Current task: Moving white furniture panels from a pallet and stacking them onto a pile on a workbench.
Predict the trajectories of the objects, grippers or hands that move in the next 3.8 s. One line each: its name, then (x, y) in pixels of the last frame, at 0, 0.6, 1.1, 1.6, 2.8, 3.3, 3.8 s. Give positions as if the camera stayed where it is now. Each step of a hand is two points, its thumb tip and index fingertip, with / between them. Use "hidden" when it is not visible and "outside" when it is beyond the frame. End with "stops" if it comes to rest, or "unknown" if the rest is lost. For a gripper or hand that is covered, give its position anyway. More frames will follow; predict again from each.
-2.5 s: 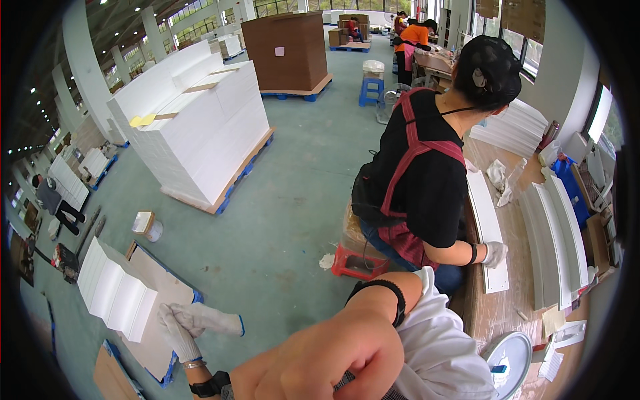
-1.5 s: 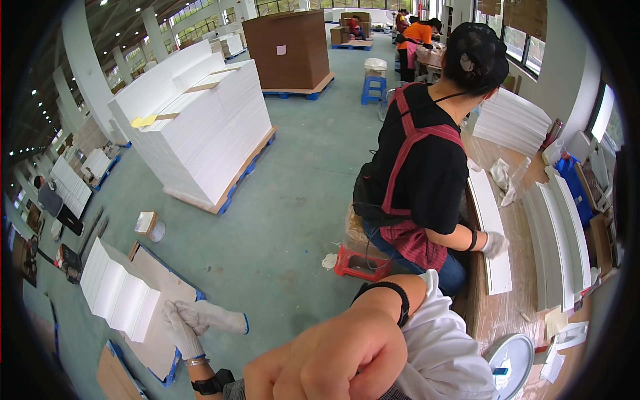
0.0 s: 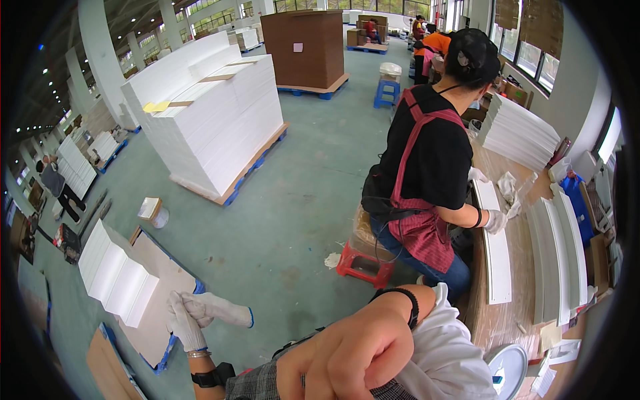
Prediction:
left hand: (169, 296)/(179, 298) (219, 284)/(223, 290) (222, 291)/(231, 297) (181, 304)/(189, 307) (135, 283)/(136, 283) (101, 289)/(104, 291) (103, 288)/(107, 291)
right hand: (373, 388)/(364, 399) (279, 301)/(274, 313) (286, 291)/(276, 296) (236, 281)/(225, 284) (124, 299)/(126, 307) (100, 298)/(102, 290) (99, 290)/(103, 289)

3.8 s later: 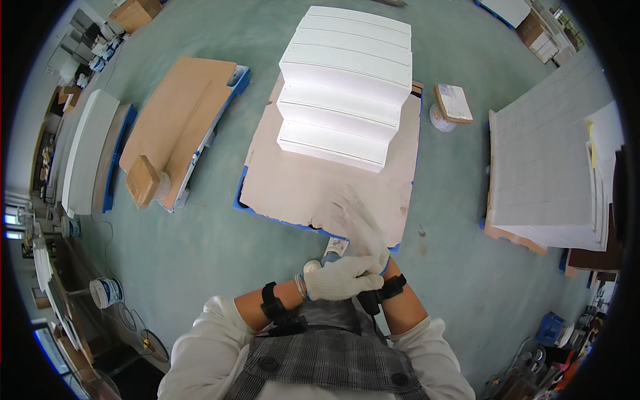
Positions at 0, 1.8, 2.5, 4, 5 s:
bunch of white grooved panels: (338, 108) (338, 116) (327, 134) outside outside
left hand: (375, 281)/(371, 279) (301, 101)/(299, 112) (292, 116)/(296, 119) outside outside
right hand: (348, 214)/(348, 193) (389, 126)/(393, 137) (377, 152)/(375, 154) outside outside

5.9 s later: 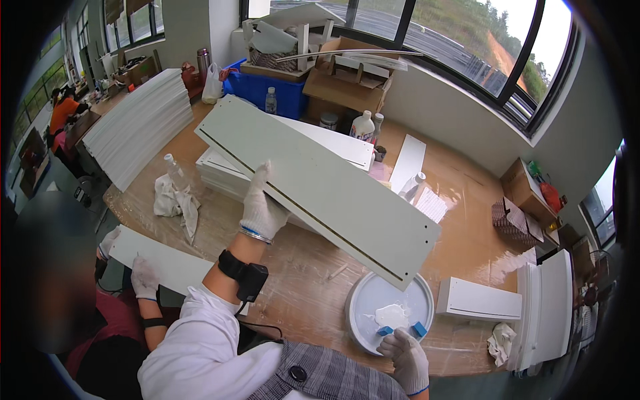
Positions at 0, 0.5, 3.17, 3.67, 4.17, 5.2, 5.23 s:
bunch of white grooved panels: (315, 185) (297, 120) (289, 127) stops
left hand: (264, 164)/(280, 160) (268, 104)/(271, 109) (331, 163)/(307, 170) (307, 314)/(288, 308) (289, 391)/(291, 397) outside outside
right hand: (406, 338)/(395, 339) (389, 365)/(378, 362) unknown

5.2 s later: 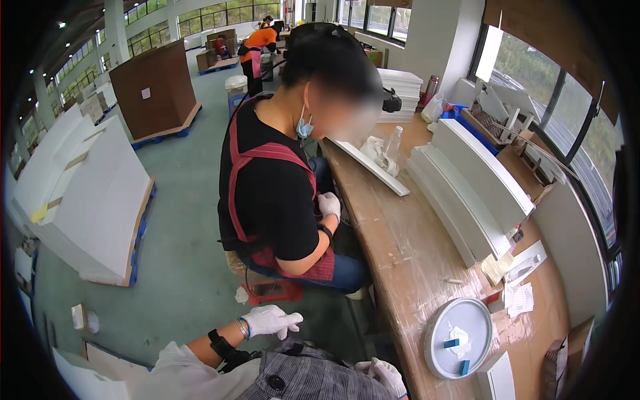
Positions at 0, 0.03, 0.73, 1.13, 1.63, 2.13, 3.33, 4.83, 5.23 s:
left hand: (302, 318)/(294, 334) (300, 318)/(292, 333) (296, 357)/(295, 370) (286, 390)/(284, 393) outside/(193, 397) outside unknown
right hand: (377, 362)/(369, 373) (376, 362)/(367, 372) (388, 366)/(390, 381) (375, 381)/(381, 393) (273, 386)/(278, 398) (164, 379)/(173, 388) (95, 379)/(102, 382) (115, 399)/(118, 397) outside/(116, 398)

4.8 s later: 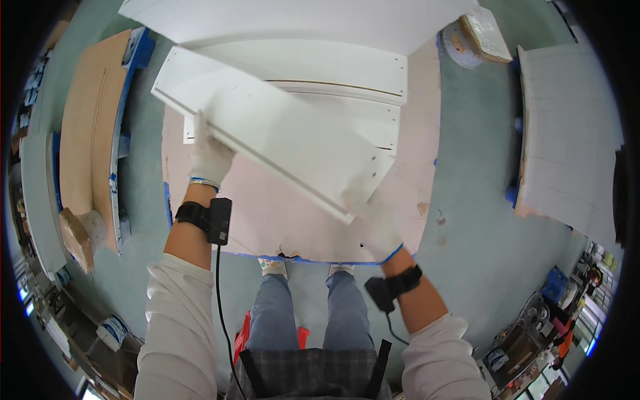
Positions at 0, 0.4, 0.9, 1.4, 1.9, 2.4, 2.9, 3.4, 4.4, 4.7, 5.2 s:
bunch of white grooved panels: (275, 128) (328, 319) outside outside outside outside outside outside outside outside outside
left hand: (201, 116)/(222, 121) (233, 252)/(267, 238) outside outside outside outside outside outside outside outside outside
right hand: (349, 198)/(352, 185) (388, 387)/(400, 356) outside outside outside outside outside outside outside outside outside

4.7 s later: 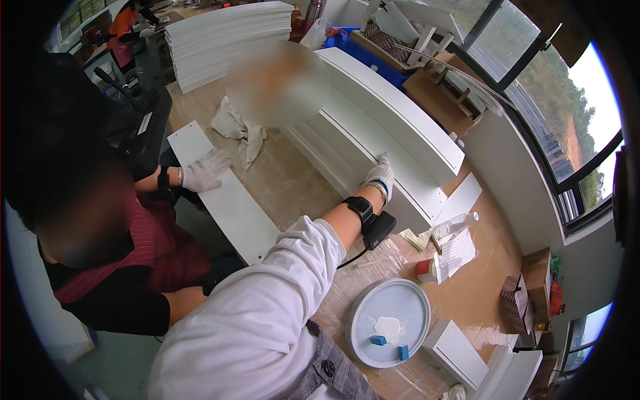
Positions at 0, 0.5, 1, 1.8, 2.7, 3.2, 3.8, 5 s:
left hand: (370, 191)/(375, 178) (370, 229)/(351, 227) (209, 328)/(213, 325) outside unknown
right hand: (354, 374)/(347, 368) (367, 383)/(358, 378) (353, 397)/(350, 399) outside/(178, 399) unknown

